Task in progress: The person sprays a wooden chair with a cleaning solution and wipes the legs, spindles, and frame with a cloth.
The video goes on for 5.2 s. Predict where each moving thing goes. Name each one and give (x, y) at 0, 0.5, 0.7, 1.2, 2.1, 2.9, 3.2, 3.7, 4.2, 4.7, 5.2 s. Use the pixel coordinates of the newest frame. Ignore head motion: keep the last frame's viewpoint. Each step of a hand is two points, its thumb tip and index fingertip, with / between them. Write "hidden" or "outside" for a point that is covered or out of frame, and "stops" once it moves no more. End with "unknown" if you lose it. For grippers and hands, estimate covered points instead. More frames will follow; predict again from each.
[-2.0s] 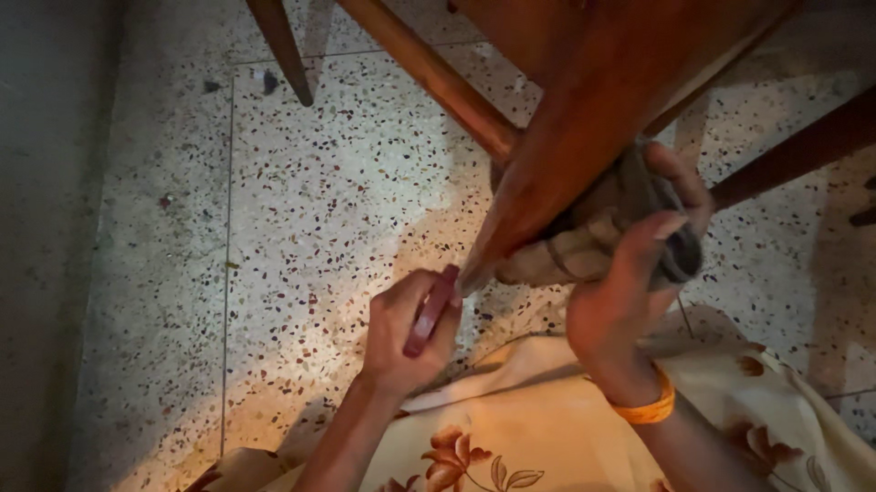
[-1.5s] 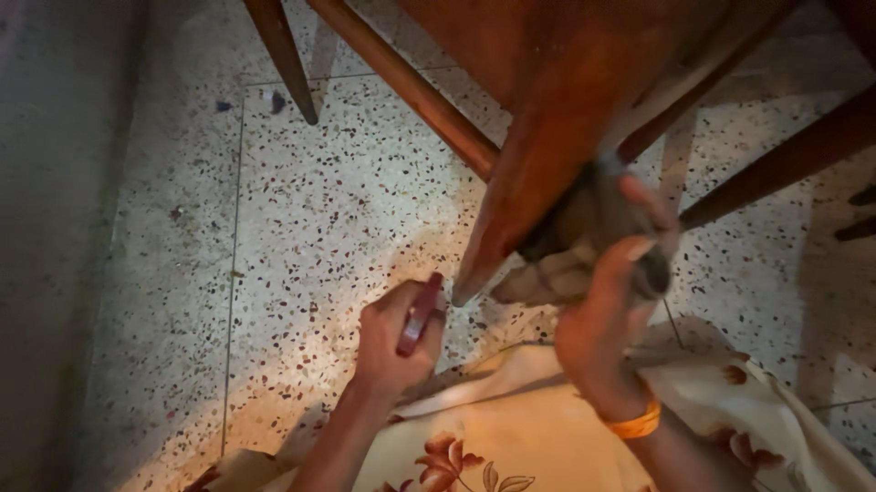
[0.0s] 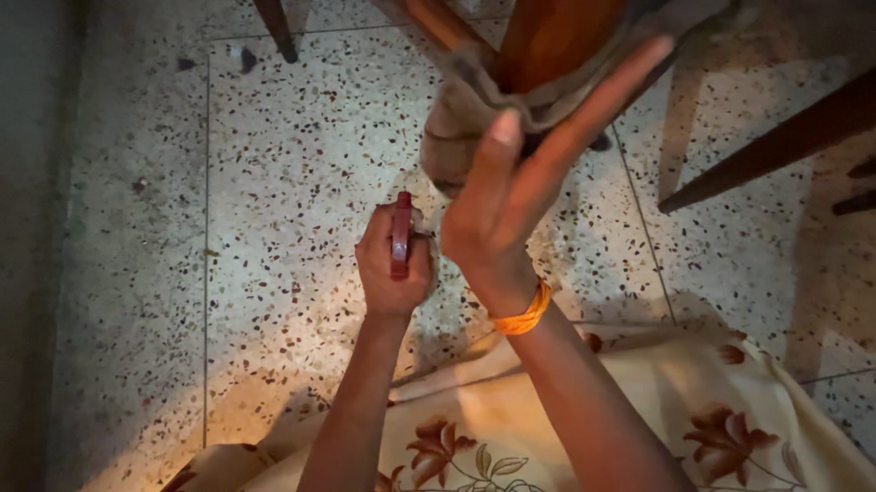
grey checked cloth: (479, 116) (494, 117) (490, 130) (486, 156) (459, 179) (462, 162) (455, 183) (468, 173) (437, 228) (451, 171) (472, 160)
right hand: (473, 94)/(633, 85) (473, 95)/(580, 77) (467, 114)/(557, 80) (488, 142)/(484, 75) (451, 152)/(468, 100) (439, 141)/(474, 105) (437, 159)/(462, 120) (438, 150)/(475, 123) (428, 211)/(433, 201) (441, 152)/(488, 108) (461, 124)/(491, 71)

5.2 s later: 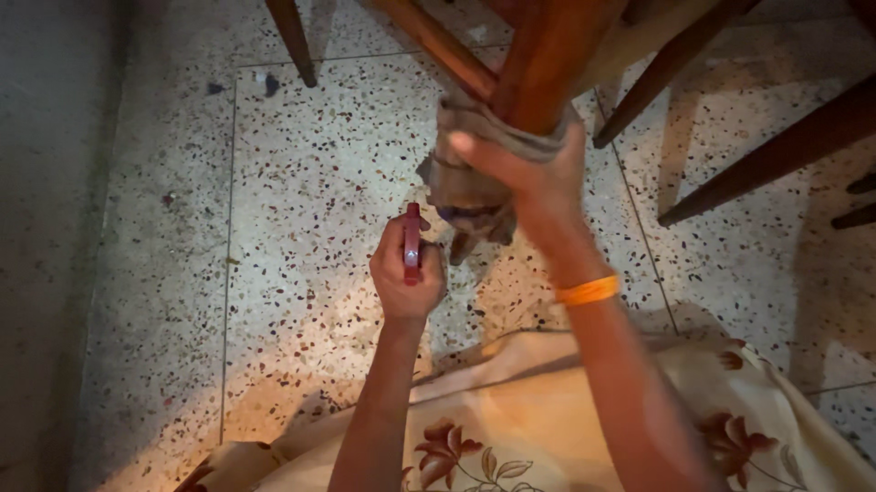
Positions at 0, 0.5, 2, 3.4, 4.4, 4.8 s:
grey checked cloth: (479, 171) (476, 156) (456, 241) (466, 206) (459, 193) (468, 165)
right hand: (468, 138)/(496, 91) (463, 121)/(530, 72) (443, 225)/(452, 226) (451, 184)/(496, 156) (451, 165)/(498, 126) (461, 120)/(529, 75)

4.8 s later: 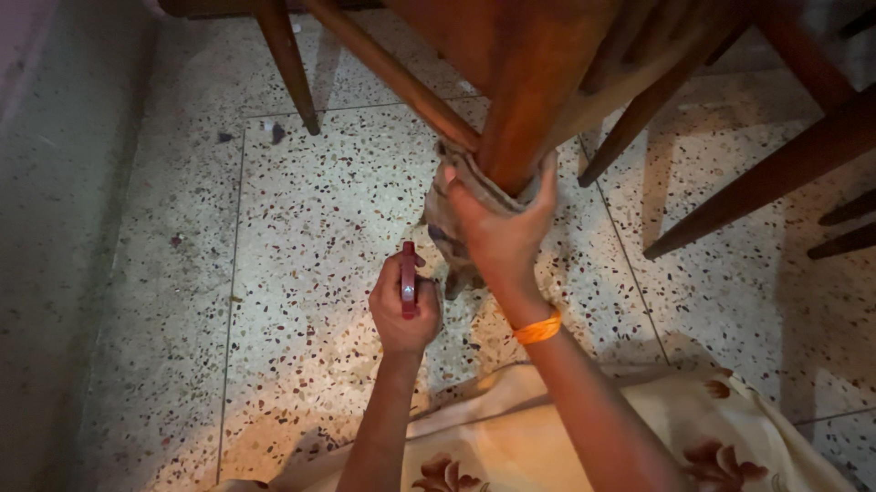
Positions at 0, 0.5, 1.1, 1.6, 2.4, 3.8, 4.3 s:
spray bottle with red trigger head: (408, 282) (407, 280) (408, 283) (407, 279) (411, 281) (367, 113) (384, 161)
grey checked cloth: (458, 208) (452, 219) (452, 254) (445, 270) (464, 205) hidden hidden
left hand: (419, 280)/(415, 259) (417, 278)/(415, 258) (418, 279)/(416, 262) (418, 276)/(415, 259) (420, 279)/(419, 261) (364, 41)/(377, 3) (406, 114)/(408, 78)
right hand: (451, 169)/(510, 128) (448, 194)/(493, 157) (441, 242)/(463, 221) (436, 259)/(449, 250) (453, 171)/(502, 124) unknown

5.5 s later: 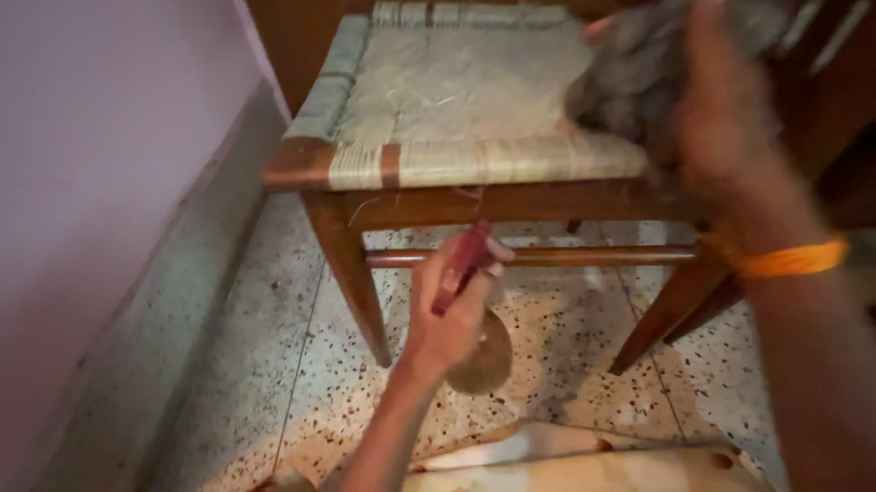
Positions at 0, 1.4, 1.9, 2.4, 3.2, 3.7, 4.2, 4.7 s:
spray bottle with red trigger head: (472, 321) (356, 359) (372, 354) (386, 356) (416, 366) (425, 371) (420, 361) (489, 365)
grey checked cloth: (643, 82) (608, 98) (605, 100) (637, 90) (615, 102) (620, 102) (620, 103) (702, 79)
left hand: (495, 273)/(504, 262) (352, 285)/(365, 293) (365, 296)/(374, 306) (395, 302)/(399, 315) (439, 319)/(443, 333) (432, 320)/(438, 333) (430, 317)/(434, 313) (512, 321)/(508, 334)
right hand: outside/(600, 48) (595, 68)/(587, 76) (596, 67)/(589, 76) (593, 73)/(592, 71) (559, 95)/(585, 93) (562, 98)/(594, 113) (562, 97)/(599, 114) (703, 35)/(681, 45)

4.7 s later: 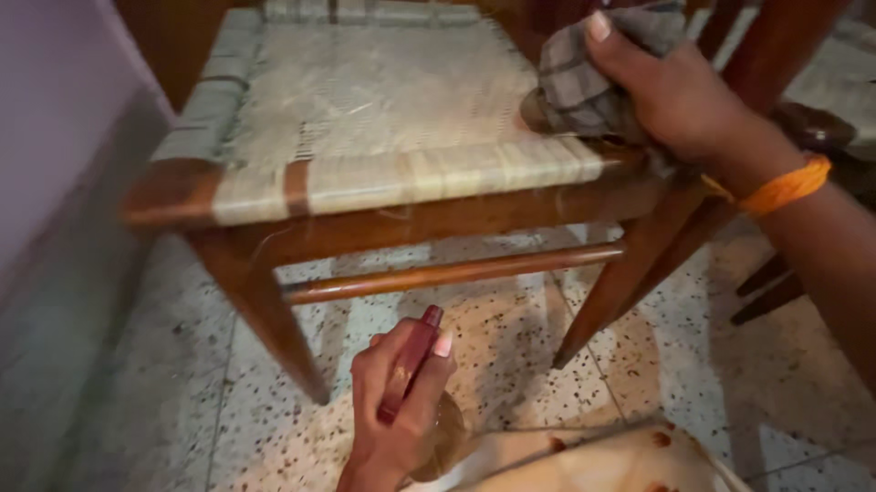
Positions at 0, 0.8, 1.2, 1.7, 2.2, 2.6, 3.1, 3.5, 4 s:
spray bottle with red trigger head: (424, 396) (520, 365) (501, 372) (442, 387) (285, 427) (241, 435) (264, 433) (275, 421) (274, 421)
grey checked cloth: (602, 79) (748, 329) (728, 343) (679, 349) (545, 364) (474, 377) (413, 391) (464, 315) (350, 258)
left hand: (444, 344)/(441, 357) (539, 307)/(536, 318) (506, 306)/(504, 319) (453, 326)/(453, 339) (275, 364)/(283, 374) (225, 380)/(237, 384) (264, 387)/(271, 384) (280, 385)/(283, 374) (279, 386)/(283, 376)
right hand: (600, 35)/(580, 45) (867, 281)/(792, 273) (833, 287)/(759, 289) (764, 300)/(707, 293) (617, 293)/(556, 293) (529, 300)/(483, 308) (490, 314)/(450, 317) (531, 301)/(505, 269) (292, 317)/(354, 211)

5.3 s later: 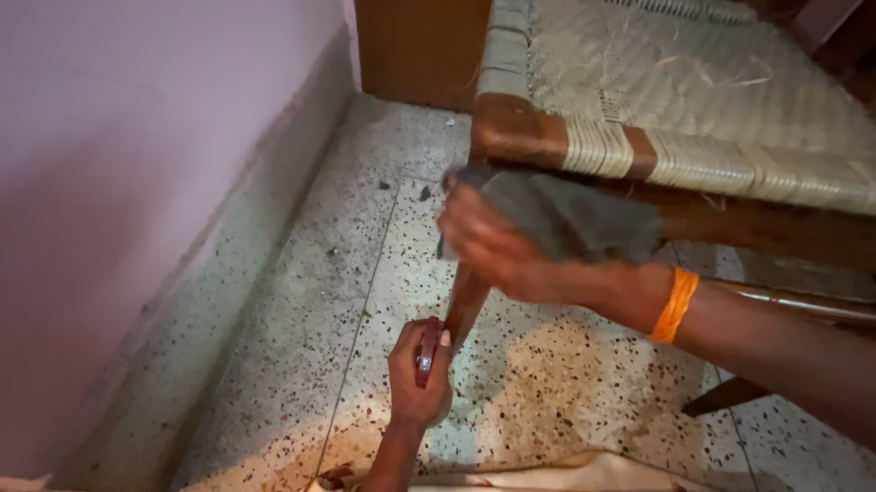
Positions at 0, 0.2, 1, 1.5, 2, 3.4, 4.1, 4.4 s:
spray bottle with red trigger head: (427, 358) (422, 359) (427, 363) (426, 367) (429, 361) (521, 350) outside outside
grey checked cloth: (561, 216) (517, 216) (609, 219) (646, 221) (830, 246) (774, 119) outside outside
left hand: (442, 334)/(442, 328) (438, 333)/(439, 328) (442, 344)/(439, 328) (441, 348)/(440, 334) (443, 348)/(442, 333) (538, 325)/(527, 307) outside outside
right hand: (477, 247)/(444, 215) (488, 235)/(460, 211) (551, 240)/(509, 232) (577, 255)/(552, 220) (729, 269)/(692, 247) (784, 118)/(761, 107) outside outside

